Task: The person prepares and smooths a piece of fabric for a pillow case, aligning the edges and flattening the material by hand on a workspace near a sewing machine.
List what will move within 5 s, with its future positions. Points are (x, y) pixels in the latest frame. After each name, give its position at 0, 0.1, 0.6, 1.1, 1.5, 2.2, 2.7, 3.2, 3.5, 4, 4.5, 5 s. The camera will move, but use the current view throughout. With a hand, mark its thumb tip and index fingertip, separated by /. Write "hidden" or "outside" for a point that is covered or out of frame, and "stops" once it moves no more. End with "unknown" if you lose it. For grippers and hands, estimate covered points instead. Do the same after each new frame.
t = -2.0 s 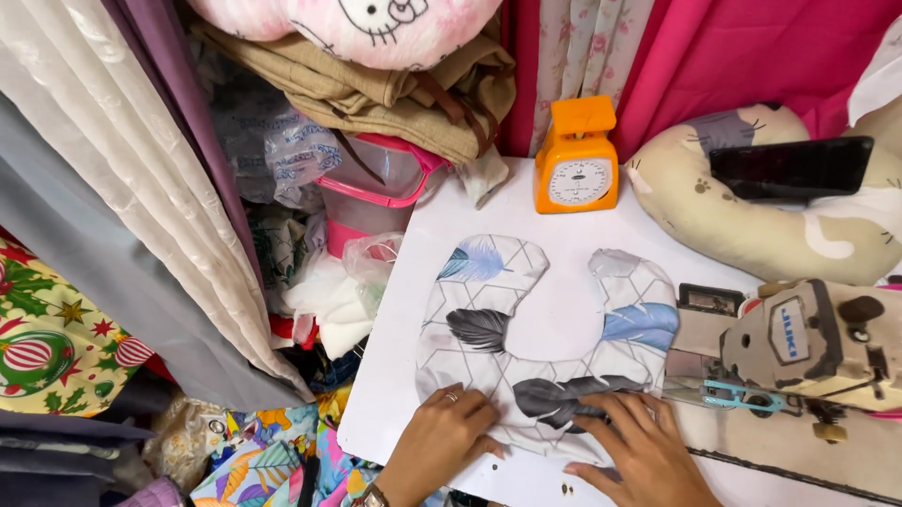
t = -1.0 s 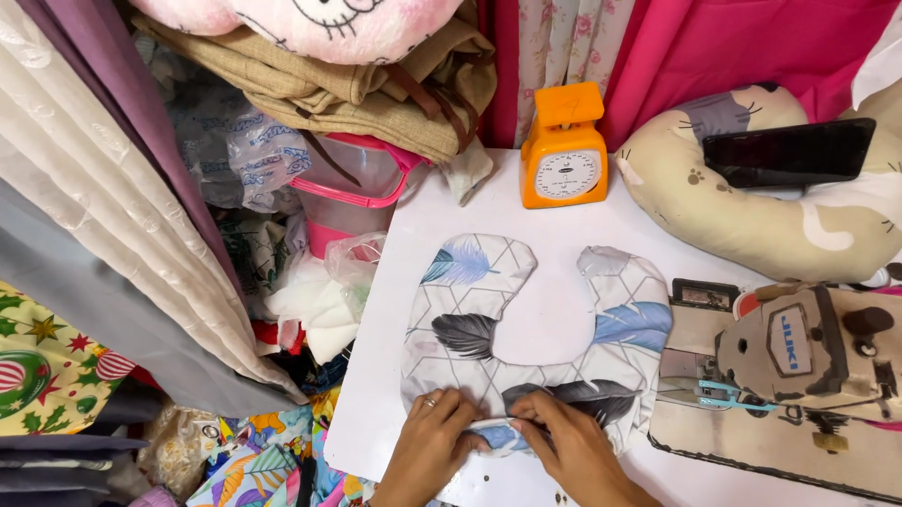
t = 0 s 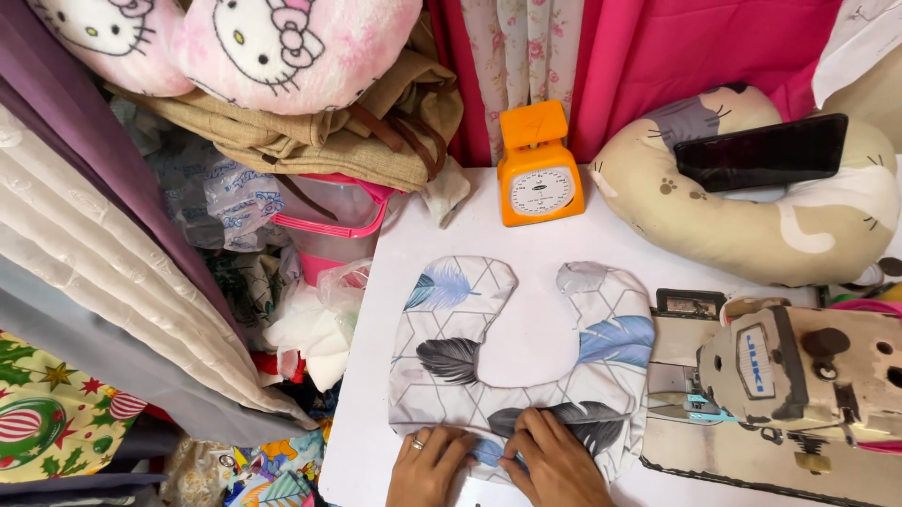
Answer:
feather-print U-shaped pillow case: (514, 411) (513, 411) (506, 436) outside (520, 384) (527, 381) (531, 382) (522, 376) (520, 384) (518, 380) (524, 396) (518, 408)
left hand: (472, 451)/(470, 435) (474, 451)/(468, 440) (444, 476)/(449, 480) (355, 494)/outside (434, 332)/(425, 333) (530, 346)/(525, 327) (547, 353)/(544, 326) (548, 337)/(548, 338) (567, 364)/(573, 335) (549, 337)/(554, 331) (548, 356)/(564, 347) (555, 391)/(562, 348)
right hand: (499, 458)/(513, 452) (498, 460)/(512, 454) (539, 494)/(529, 464) outside/(690, 484) (585, 361)/(589, 336) (589, 352)/(601, 338) (585, 364)/(593, 350) (593, 356)/(581, 353) (594, 360)/(594, 348) (597, 382)/(604, 372) (581, 375)/(584, 370) (587, 340)/(579, 337)

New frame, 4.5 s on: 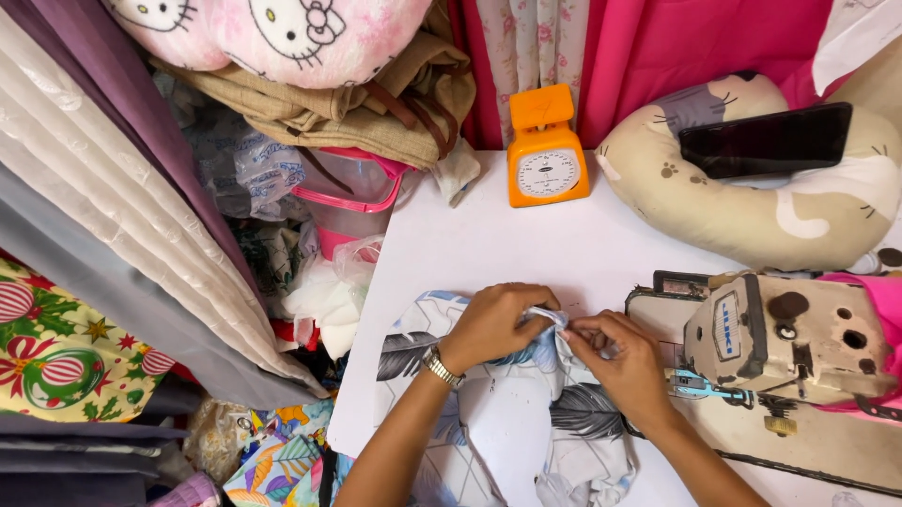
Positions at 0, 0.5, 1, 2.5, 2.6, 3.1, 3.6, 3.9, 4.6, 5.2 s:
feather-print U-shaped pillow case: (514, 353) (508, 363) (507, 362) (507, 332) (511, 351) (477, 287) (470, 301) (486, 302) (487, 320) (484, 315)
left hand: (539, 318)/(554, 310) (541, 346)/(550, 309) (545, 341)/(552, 315) (522, 336)/(516, 323) (520, 327)/(499, 269) (458, 264)/(442, 241) (594, 407)/(561, 378) (519, 367)/(519, 372) (541, 357)/(546, 363) (524, 337)/(514, 297)
right hand: (569, 338)/(572, 333) (577, 305)/(570, 303) (559, 357)/(578, 364) (566, 360)/(574, 368) (570, 362)/(575, 369) (578, 272)/(586, 266) (581, 332)/(587, 333) (611, 319)/(609, 331) (587, 369)/(596, 368) (606, 373)/(629, 355)

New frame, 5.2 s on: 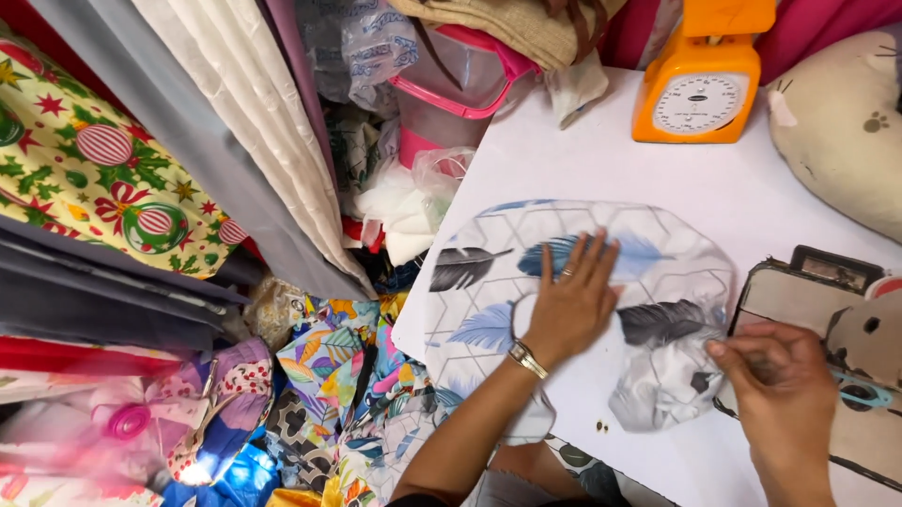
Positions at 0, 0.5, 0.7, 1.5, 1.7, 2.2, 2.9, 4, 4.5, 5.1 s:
feather-print U-shaped pillow case: (578, 253) (566, 226) (568, 224) (565, 244) (565, 246) (570, 249) (577, 261) (571, 266) (565, 254) (576, 244)
left hand: (620, 286)/(616, 241) (628, 340)/(604, 323) (632, 374)/(624, 360) (636, 383)/(627, 338) (642, 384)/(628, 353) (623, 327)/(625, 342) (641, 369)/(628, 295) (596, 324)/(611, 316) (558, 475)/(561, 475) (585, 396)/(566, 375)
right hand: (710, 343)/(745, 330) (720, 328)/(722, 319) (708, 321)/(717, 314) (684, 327)/(682, 320) (674, 338)/(689, 321) (687, 383)/(688, 385) (693, 352)/(688, 356) (696, 326)/(677, 314) (628, 298)/(619, 252) (639, 399)/(636, 375)

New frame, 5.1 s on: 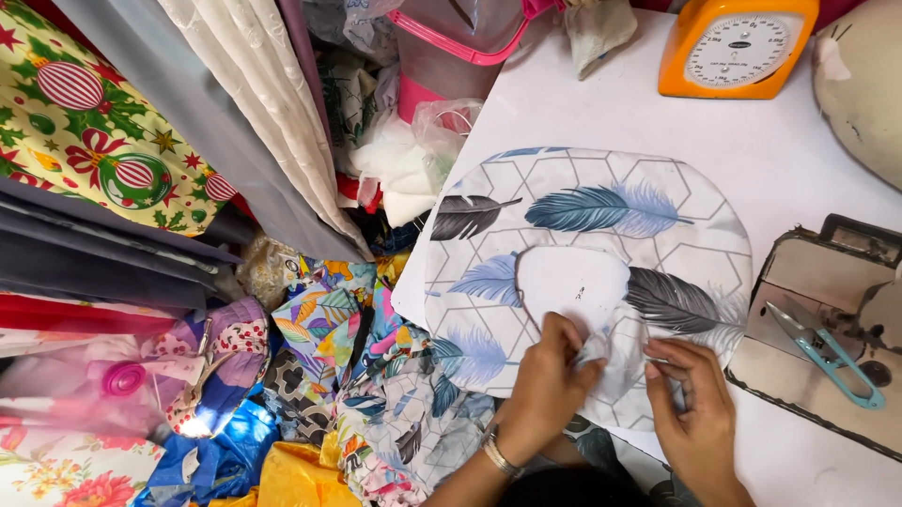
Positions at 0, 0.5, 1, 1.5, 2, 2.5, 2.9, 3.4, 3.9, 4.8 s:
feather-print U-shaped pillow case: (599, 206) (598, 211) (598, 209) (602, 213) (603, 215) (593, 212) (588, 215) (589, 214) (584, 217) (586, 221)
left hand: (598, 365)/(580, 344) (620, 374)/(609, 336) (609, 371)/(591, 342) (608, 375)/(590, 322) (666, 338)/(674, 295) (586, 374)/(574, 356) (600, 385)/(575, 351) (590, 378)/(575, 349) (587, 392)/(567, 348) (603, 411)/(588, 369)
right hand: (656, 371)/(654, 346) (664, 369)/(658, 348) (697, 367)/(690, 351) (723, 377)/(755, 355) (730, 362)/(773, 338) (594, 406)/(602, 383) (625, 397)/(635, 374) (624, 391)/(628, 373) (595, 418)/(610, 396) (627, 399)/(624, 406)

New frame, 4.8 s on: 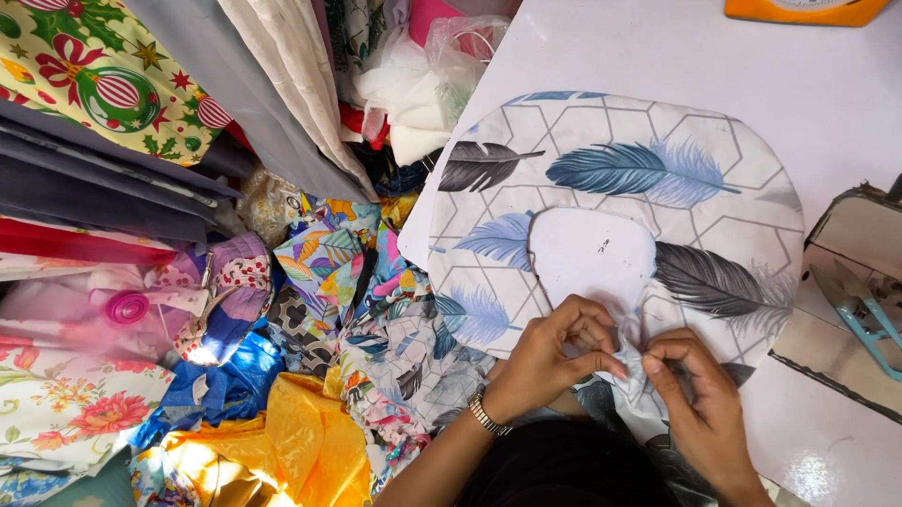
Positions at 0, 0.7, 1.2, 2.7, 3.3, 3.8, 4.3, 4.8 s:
feather-print U-shaped pillow case: (627, 163) (626, 165) (621, 166) (649, 109) (647, 111) (631, 114) (623, 117) (625, 118)
left hand: (624, 372)/(612, 328) (609, 373)/(598, 327) (584, 359)/(571, 326) (561, 290)/(603, 283) (599, 300)/(587, 286) (534, 249)/(539, 193) (571, 311)/(589, 258) (591, 362)/(599, 284)
right hand: (649, 360)/(645, 366) (658, 356)/(658, 335) (644, 354)/(645, 331) (579, 336)/(573, 325) (574, 327)/(578, 338) (525, 369)/(552, 305) (586, 344)/(620, 274) (623, 357)/(638, 317)

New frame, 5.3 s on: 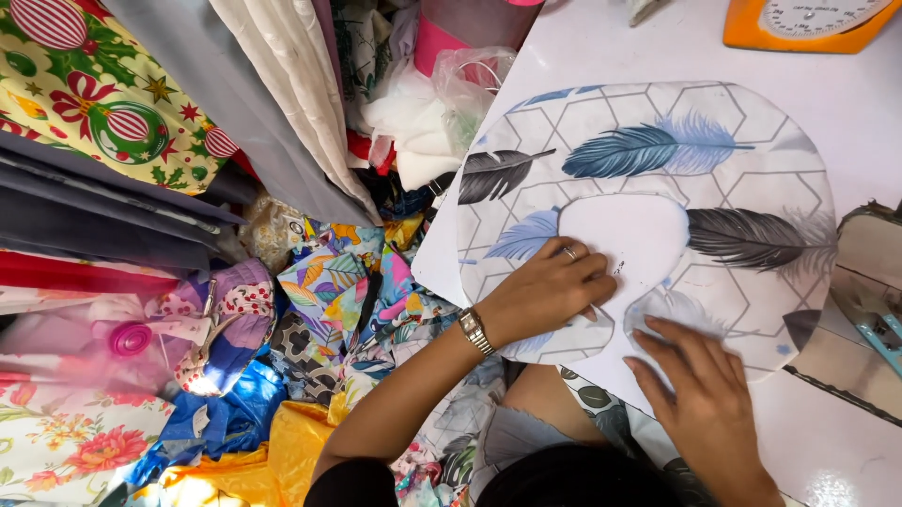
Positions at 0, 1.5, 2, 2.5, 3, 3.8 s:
feather-print U-shaped pillow case: (638, 146) (662, 149) (641, 147) (628, 154) (625, 157) (636, 157)
left hand: (593, 304)/(607, 284) (624, 301)/(638, 269) (552, 234)/(540, 188) (479, 326)/(452, 317) (558, 353)/(564, 331) (581, 321)/(589, 299)
right hand: (634, 357)/(637, 337) (744, 351)/(751, 328) (650, 365)/(643, 330) (585, 323)/(595, 307) (638, 370)/(635, 334) (646, 386)/(644, 356)

